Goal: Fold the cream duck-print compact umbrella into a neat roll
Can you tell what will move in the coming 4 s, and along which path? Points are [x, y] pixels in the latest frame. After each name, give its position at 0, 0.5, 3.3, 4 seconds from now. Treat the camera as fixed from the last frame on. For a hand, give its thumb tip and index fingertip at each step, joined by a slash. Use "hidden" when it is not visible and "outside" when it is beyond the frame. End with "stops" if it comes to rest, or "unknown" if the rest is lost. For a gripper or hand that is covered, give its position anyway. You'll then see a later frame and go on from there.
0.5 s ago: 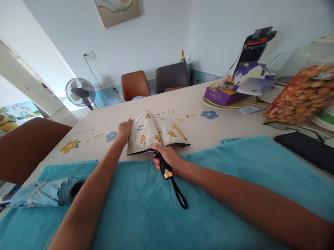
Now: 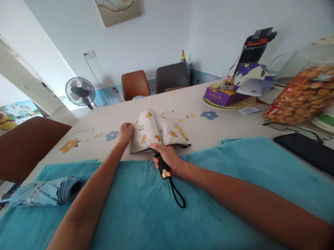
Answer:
cream duck-print compact umbrella: [156, 136] [164, 131] [163, 133] [153, 139]
left hand: [132, 125]/[133, 124] [163, 129]/[155, 116] [161, 117]/[159, 120] [137, 147]/[132, 137]

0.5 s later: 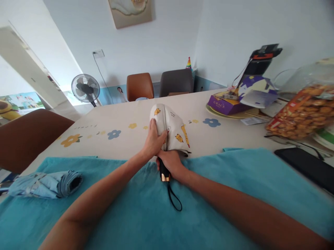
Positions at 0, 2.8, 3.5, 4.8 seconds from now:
cream duck-print compact umbrella: [167, 134] [166, 135] [156, 141] [171, 138]
left hand: [166, 131]/[159, 119] [165, 120]/[163, 123] [139, 147]/[135, 137] [155, 144]/[156, 132]

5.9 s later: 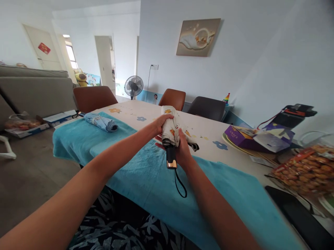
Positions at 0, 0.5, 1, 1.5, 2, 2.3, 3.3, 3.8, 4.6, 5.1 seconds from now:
cream duck-print compact umbrella: [171, 131] [169, 134] [173, 133] [178, 132] [178, 132] [177, 132] [175, 133] [175, 133] [176, 132] [172, 133]
left hand: [174, 117]/[176, 120] [172, 120]/[169, 116] [171, 123]/[167, 121] [171, 140]/[173, 139] [172, 138]/[172, 140] [171, 138]/[171, 140] [170, 139]/[171, 140] [171, 139]/[173, 140] [171, 139]/[171, 142] [193, 149]/[192, 144]
right hand: [178, 127]/[167, 127] [168, 133]/[163, 136] [169, 133]/[168, 138] [177, 130]/[172, 136] [177, 130]/[172, 138] [176, 131]/[171, 137] [176, 131]/[170, 139] [174, 130]/[170, 137] [174, 132]/[170, 137] unknown

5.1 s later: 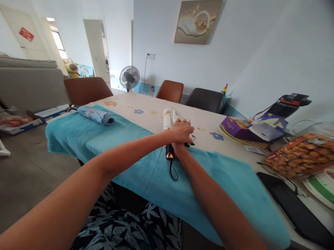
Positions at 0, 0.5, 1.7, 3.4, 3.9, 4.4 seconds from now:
left hand: [191, 140]/[190, 135] [195, 119]/[194, 121] [138, 129]/[139, 124] [175, 123]/[173, 115] [189, 140]/[189, 140] [182, 118]/[186, 115]

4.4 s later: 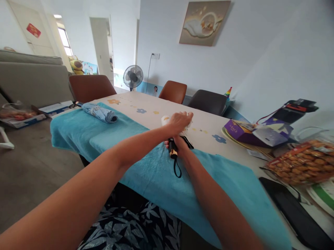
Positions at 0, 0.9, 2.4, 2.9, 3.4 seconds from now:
cream duck-print compact umbrella: [171, 131] [170, 128] [168, 127] [166, 129] [164, 127]
left hand: [186, 119]/[190, 117] [149, 127]/[157, 125] unknown
right hand: [168, 129]/[166, 131] [172, 125]/[168, 131] [166, 129]/[165, 132] [164, 135]/[163, 136] [167, 132]/[167, 139]

